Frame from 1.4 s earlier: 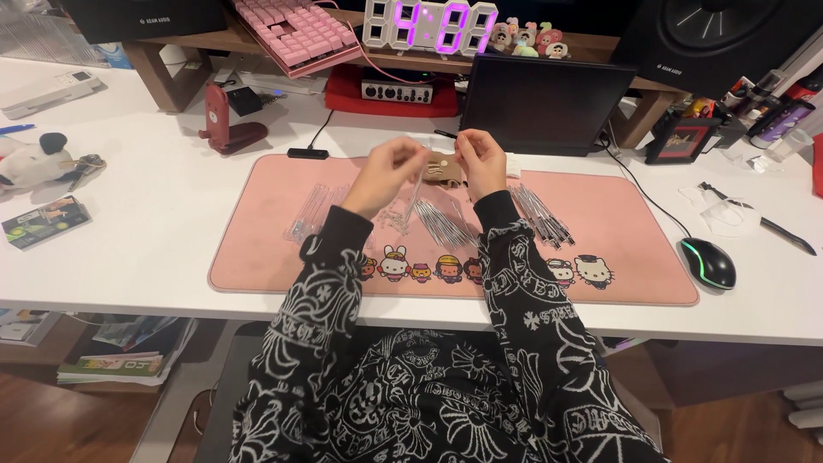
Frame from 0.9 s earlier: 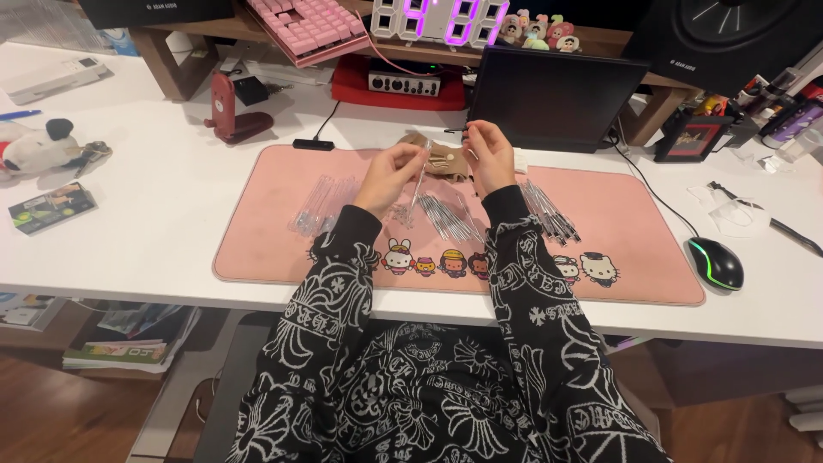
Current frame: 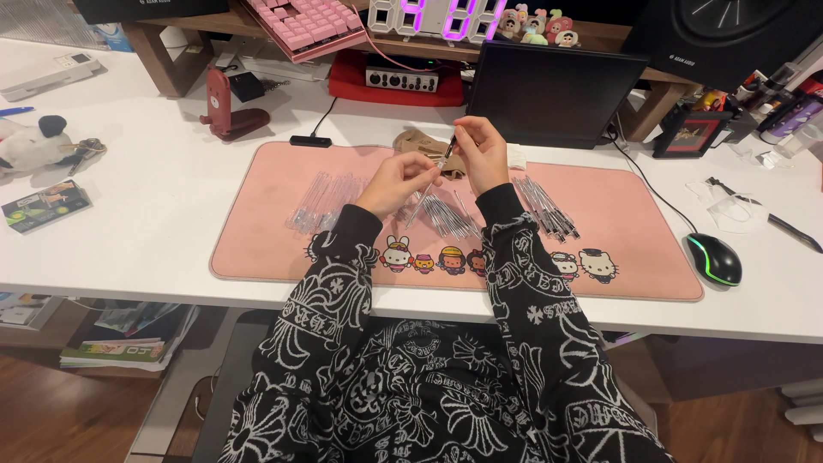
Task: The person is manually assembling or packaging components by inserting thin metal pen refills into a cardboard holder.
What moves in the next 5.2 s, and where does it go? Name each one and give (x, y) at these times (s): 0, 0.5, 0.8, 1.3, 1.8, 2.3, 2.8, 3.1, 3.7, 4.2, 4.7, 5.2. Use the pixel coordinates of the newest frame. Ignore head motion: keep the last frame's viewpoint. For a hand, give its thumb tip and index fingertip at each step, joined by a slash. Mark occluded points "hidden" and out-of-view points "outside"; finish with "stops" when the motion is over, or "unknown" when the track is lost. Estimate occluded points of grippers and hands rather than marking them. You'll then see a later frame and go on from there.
clear pen barrel with refill: (424, 192) (424, 192) (423, 192) (421, 190) (416, 189) (411, 192) (416, 190) (427, 164) (386, 133) (391, 141) (404, 143) (407, 144)
black pen grip piece: (450, 147) (449, 145) (449, 145) (436, 152) (429, 152) (438, 147) (447, 143) (452, 140) (416, 146) (414, 155) (431, 155) (433, 158)
left hand: (440, 174)/(439, 168) (439, 172)/(440, 167) (436, 171)/(439, 167) (433, 162)/(432, 160) (430, 157)/(430, 153) (429, 154)/(426, 148) (435, 157)/(429, 155) (438, 163)/(434, 154) (362, 120)/(371, 121) (378, 124)/(390, 131) (385, 125)/(396, 133) (392, 129)/(403, 133)
right hand: (456, 128)/(455, 120) (456, 127)/(456, 119) (456, 128)/(456, 120) (436, 140)/(432, 133) (431, 145)/(426, 136) (428, 147)/(425, 126) (429, 147)/(426, 130) (465, 127)/(463, 113) (427, 149)/(420, 139) (421, 161)/(409, 138) (455, 133)/(421, 140) (446, 135)/(418, 142)

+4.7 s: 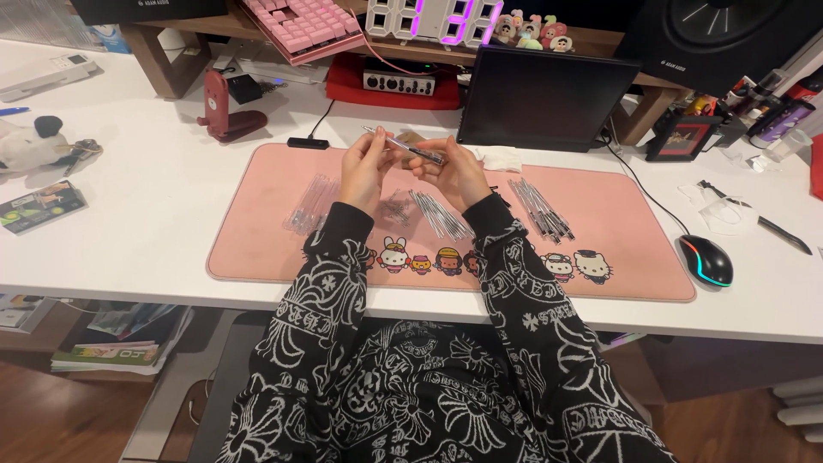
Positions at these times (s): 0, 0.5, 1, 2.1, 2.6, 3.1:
clear pen barrel with refill: (401, 145) (404, 146) (400, 163) (429, 135) (443, 141) (444, 142)
black pen grip piece: (428, 157) (430, 160) (398, 190) (403, 135) (420, 145) (423, 150)
left hand: (383, 128)/(393, 136) (389, 132)/(400, 136) (399, 139)/(416, 147) (383, 126)/(414, 129) (401, 139)/(424, 130) (409, 146)/(428, 141)
right hand: (451, 135)/(418, 142) (443, 137)/(415, 144) (433, 143)/(417, 132) (465, 128)/(458, 129) stops

